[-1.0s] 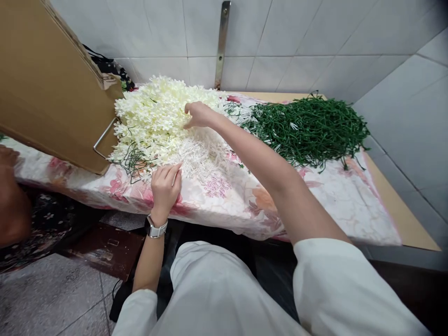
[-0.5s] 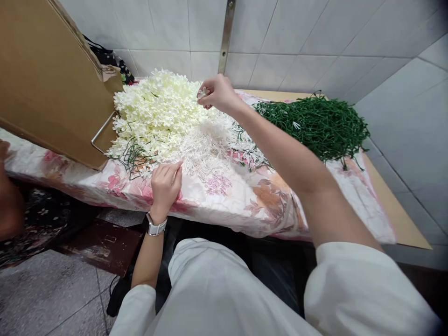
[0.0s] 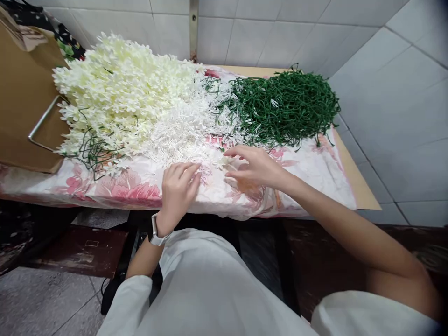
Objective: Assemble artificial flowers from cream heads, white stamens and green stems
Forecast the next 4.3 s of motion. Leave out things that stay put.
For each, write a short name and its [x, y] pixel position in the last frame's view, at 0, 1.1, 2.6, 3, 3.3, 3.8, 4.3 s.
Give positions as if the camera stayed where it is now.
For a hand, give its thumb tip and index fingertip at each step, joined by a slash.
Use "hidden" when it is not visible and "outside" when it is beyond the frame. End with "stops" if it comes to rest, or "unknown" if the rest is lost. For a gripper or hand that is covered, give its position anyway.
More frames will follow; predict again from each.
left hand: [197, 173]/[199, 165] [217, 176]/[216, 168] [197, 168]/[195, 165] [197, 166]/[193, 166] [199, 164]/[191, 167] [194, 162]/[188, 164] [194, 161]/[188, 165]

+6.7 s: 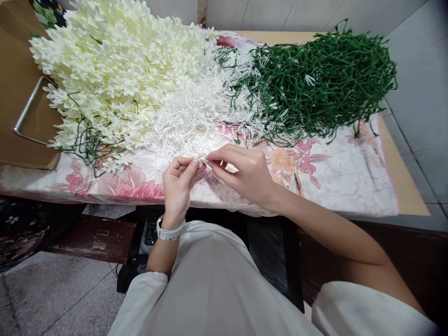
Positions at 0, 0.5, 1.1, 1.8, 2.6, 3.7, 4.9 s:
cream flower head: [202, 161] [200, 162] [208, 170] [223, 183] [223, 175] [196, 168] [206, 169]
white stamen: [205, 161] [205, 164] [210, 171] hidden hidden hidden hidden
left hand: [201, 160]/[195, 163] [200, 164]/[196, 164] [200, 170]/[190, 154] [220, 185]/[222, 183] [218, 176]/[218, 175] [195, 165]/[196, 169] [200, 173]/[200, 165]
right hand: [213, 161]/[206, 165] [211, 166]/[209, 172] [215, 177]/[209, 177] [228, 186]/[225, 188] [232, 176]/[232, 180] [224, 139]/[220, 142] [213, 163]/[211, 167]

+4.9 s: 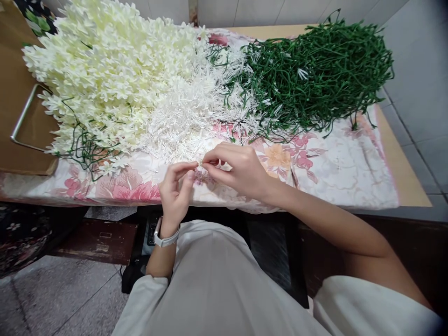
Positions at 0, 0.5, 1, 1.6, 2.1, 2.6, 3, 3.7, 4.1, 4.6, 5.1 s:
cream flower head: [199, 169] [211, 178] [217, 178] [219, 185] [224, 188] [227, 187] [229, 196] [228, 188] [242, 181] [280, 165] [282, 165]
left hand: [194, 172]/[193, 165] [207, 176]/[208, 173] [212, 179]/[213, 176] [214, 184]/[216, 181] [220, 190]/[223, 185] [222, 190]/[224, 187] [225, 199]/[229, 195] [222, 187]/[221, 190] [234, 179]/[233, 181] [251, 140]/[245, 141] [245, 128]/[243, 132]
right hand: [206, 163]/[204, 167] [217, 173]/[216, 177] [224, 177]/[222, 182] [226, 187]/[222, 187] [232, 189]/[227, 199] [234, 188]/[232, 196] [236, 194]/[233, 202] [228, 209]/[228, 186] [254, 184]/[249, 187] [286, 166]/[285, 168] [289, 167]/[286, 168]

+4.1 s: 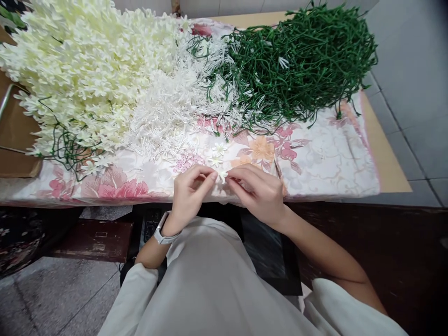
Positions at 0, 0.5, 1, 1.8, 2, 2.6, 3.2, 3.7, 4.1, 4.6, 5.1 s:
cream flower head: [221, 175] [261, 157] [263, 158] [263, 157] [264, 157] [250, 158] [278, 146] [290, 145] [255, 168] [219, 163] [208, 164]
green stem: hidden hidden hidden hidden hidden [239, 125] [255, 132] [244, 151] [219, 170] [199, 199] [197, 199]
left hand: [214, 174]/[214, 176] [232, 134]/[228, 135] [226, 122]/[225, 126] [249, 69]/[243, 80] [230, 55]/[218, 69] [210, 124]/[207, 131] [228, 87]/[228, 94] [213, 149]/[217, 137] [204, 150]/[209, 145] [202, 163]/[205, 167] [201, 167]/[200, 166]
right hand: [233, 178]/[227, 180] [267, 159]/[265, 160] [269, 159]/[267, 160] [270, 159]/[267, 160] [269, 160]/[267, 160] [253, 161]/[254, 160] [278, 150]/[283, 148] [292, 149]/[285, 143] [256, 173]/[254, 167] [226, 167]/[224, 163] [218, 166]/[211, 168]

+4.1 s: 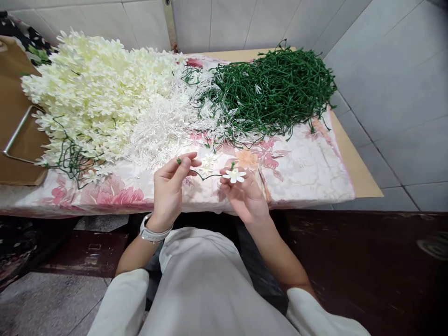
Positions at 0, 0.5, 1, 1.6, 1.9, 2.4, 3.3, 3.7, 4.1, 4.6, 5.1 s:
cream flower head: [235, 175] [205, 170] [197, 172] [198, 173] [197, 177] [201, 178] [202, 174] [203, 175] [203, 177] [203, 178] [197, 173]
green stem: [204, 176] [189, 204] [188, 204] [186, 204] [187, 205] [191, 201] [190, 200] [193, 202] [194, 203] [196, 203] [168, 187]
left hand: [190, 159]/[196, 155] [193, 171]/[195, 175] [191, 175]/[191, 174] [194, 176]/[198, 175] [195, 177]/[197, 178] [194, 178]/[199, 180] [195, 177]/[198, 175] [198, 178]/[200, 177] [199, 180]/[202, 179] [200, 180]/[203, 180] [156, 164]/[157, 165]
right hand: [235, 179]/[235, 174] [211, 174]/[209, 170] [205, 173]/[198, 175] [204, 173]/[199, 177] [202, 174]/[198, 178] [203, 178]/[201, 179] [201, 175]/[204, 174] [204, 177]/[204, 177] [205, 178]/[204, 178] [203, 178]/[204, 179] [222, 144]/[218, 142]

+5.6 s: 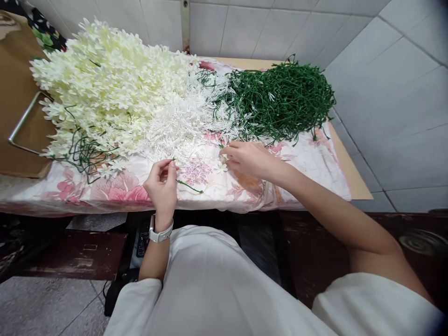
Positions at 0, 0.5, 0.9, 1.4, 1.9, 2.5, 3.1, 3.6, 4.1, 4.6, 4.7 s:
cream flower head: [213, 165] [207, 158] [185, 157] [179, 160] [185, 160] [188, 162] [199, 167] [211, 184] [222, 186] stops
green stem: [184, 183] [197, 187] [187, 184] [186, 184] [190, 185] [192, 186] [199, 187] [180, 176] stops
white stamen: hidden hidden hidden [213, 142] [206, 153] [202, 168] [202, 167] hidden hidden hidden hidden
left hand: [174, 162]/[173, 161] [203, 164]/[200, 149] [187, 160]/[180, 154] [183, 163]/[174, 159] [188, 163]/[180, 159] [192, 165]/[184, 161] [195, 173]/[195, 169] [209, 197]/[202, 196] [218, 203]/[210, 197] [218, 187]/[221, 184] [219, 189]/[222, 186]
right hand: [230, 158]/[224, 158] [212, 159]/[213, 161] [219, 140]/[214, 142] [217, 142]/[214, 146] [208, 156]/[210, 160] [203, 170]/[207, 174] [203, 168]/[208, 175] [214, 184]/[215, 184] [221, 188]/[223, 188] [229, 185]/[224, 189] [229, 186]/[224, 191]

